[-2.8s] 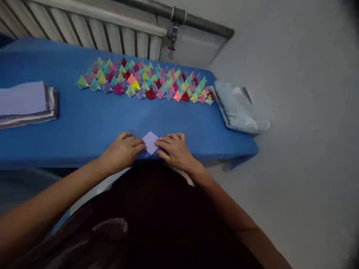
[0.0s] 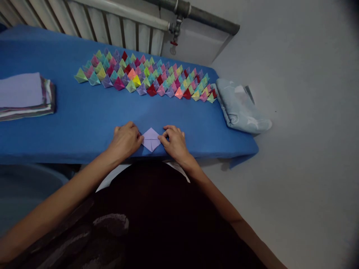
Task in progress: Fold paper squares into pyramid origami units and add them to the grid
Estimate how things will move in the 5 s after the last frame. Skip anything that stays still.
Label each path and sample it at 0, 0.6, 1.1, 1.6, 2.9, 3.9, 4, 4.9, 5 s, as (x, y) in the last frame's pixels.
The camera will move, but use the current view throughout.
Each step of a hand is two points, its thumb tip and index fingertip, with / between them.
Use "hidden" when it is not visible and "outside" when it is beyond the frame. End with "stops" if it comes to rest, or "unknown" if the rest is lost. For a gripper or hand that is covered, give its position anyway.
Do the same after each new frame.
left hand: (142, 135)/(138, 139) (141, 134)/(147, 132) (138, 140)/(148, 142) (143, 146)/(147, 142) (143, 138)/(143, 141) (143, 135)/(140, 139) (143, 134)/(140, 139) (140, 141)/(148, 142) (137, 143)/(147, 143)
right hand: (159, 135)/(162, 140) (160, 135)/(163, 140) (163, 137)/(163, 137) (158, 141)/(150, 141) (152, 137)/(151, 141) (152, 136)/(148, 136) (151, 135)/(148, 137) (151, 136)/(147, 134) (151, 137)/(147, 133)

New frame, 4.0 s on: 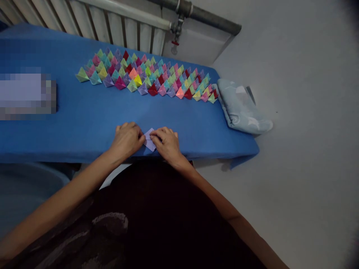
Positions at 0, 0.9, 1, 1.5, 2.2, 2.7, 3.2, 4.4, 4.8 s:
folded lavender origami paper: (150, 140) (150, 140) (150, 140) (150, 141) (151, 137) (155, 124) (157, 134) (151, 141) (151, 142)
left hand: (144, 134)/(141, 138) (141, 140)/(149, 142) (138, 142)/(148, 142) (141, 140)/(143, 142) (145, 136)/(146, 133) (156, 131)/(151, 129) (156, 130)/(146, 132) (143, 137)/(146, 140) (144, 146)/(147, 144)
right hand: (152, 135)/(148, 136) (151, 136)/(148, 133) (152, 136)/(148, 133) (153, 136)/(149, 128) (168, 129)/(167, 122) (154, 129)/(153, 129) (155, 133)/(154, 136) (156, 141)/(147, 138) (156, 149)/(153, 143)

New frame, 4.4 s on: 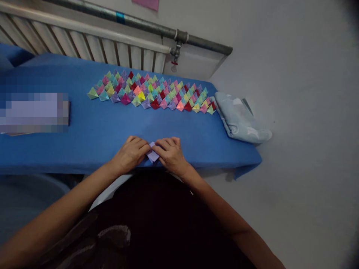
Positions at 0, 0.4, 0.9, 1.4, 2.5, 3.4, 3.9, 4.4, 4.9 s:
left hand: (146, 149)/(149, 151) (147, 157)/(150, 155) (149, 148)/(146, 152) (148, 146)/(144, 150) (150, 147)/(153, 148) (150, 150)/(153, 148) (147, 149)/(153, 145) (144, 148)/(152, 144) (153, 159)/(154, 150)
right hand: (158, 152)/(150, 149) (158, 159)/(155, 154) (161, 150)/(159, 153) (161, 148)/(162, 153) (161, 151)/(157, 150) (157, 156)/(151, 152) (157, 157)/(151, 152) (156, 158)/(151, 153) (156, 162)/(153, 151)

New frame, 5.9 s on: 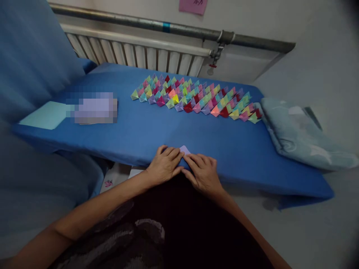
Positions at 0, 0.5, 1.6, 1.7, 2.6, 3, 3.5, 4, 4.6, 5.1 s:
folded lavender origami paper: (184, 152) (182, 152) (174, 160) (174, 160) (171, 153) (168, 159) (171, 159) (178, 161) (176, 162) (174, 166)
left hand: (183, 166)/(183, 153) (174, 165)/(178, 153) (167, 167)/(169, 163) (163, 166)/(163, 165) (165, 151)/(164, 156) (166, 154)/(164, 158) (166, 156)/(164, 159) (172, 158)/(170, 161) (172, 160)/(167, 165) (171, 165)/(167, 168)
right hand: (183, 168)/(183, 156) (183, 167)/(182, 157) (180, 168)/(174, 162) (181, 167)/(175, 162) (174, 157)/(172, 157) (170, 159)/(170, 162) (173, 159)/(174, 163) (178, 159)/(185, 167) (180, 157)/(178, 162) (177, 159)/(175, 164)

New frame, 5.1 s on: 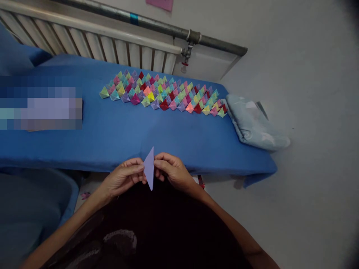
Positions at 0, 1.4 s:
right hand: (152, 160)/(151, 165) (155, 166)/(151, 156)

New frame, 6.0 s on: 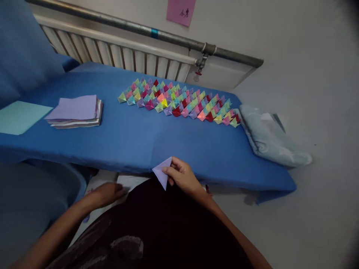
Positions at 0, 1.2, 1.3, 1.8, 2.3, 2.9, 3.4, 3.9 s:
folded lavender origami paper: (163, 171) (160, 176) (161, 176) (159, 181) (159, 181) (162, 180) (165, 175) (166, 176)
left hand: (138, 184)/(127, 193) (158, 172)/(154, 175) (158, 172)/(153, 175) (157, 175)/(152, 180) (158, 176)/(151, 179) (161, 175)/(158, 179) (163, 168)/(155, 174) (167, 169)/(158, 174)
right hand: (163, 168)/(165, 169) (165, 164)/(163, 166) (166, 164)/(163, 166) (166, 168)/(163, 166) (169, 172)/(164, 165) (166, 173)/(164, 168) (167, 167)/(168, 170) (167, 169)/(168, 172)

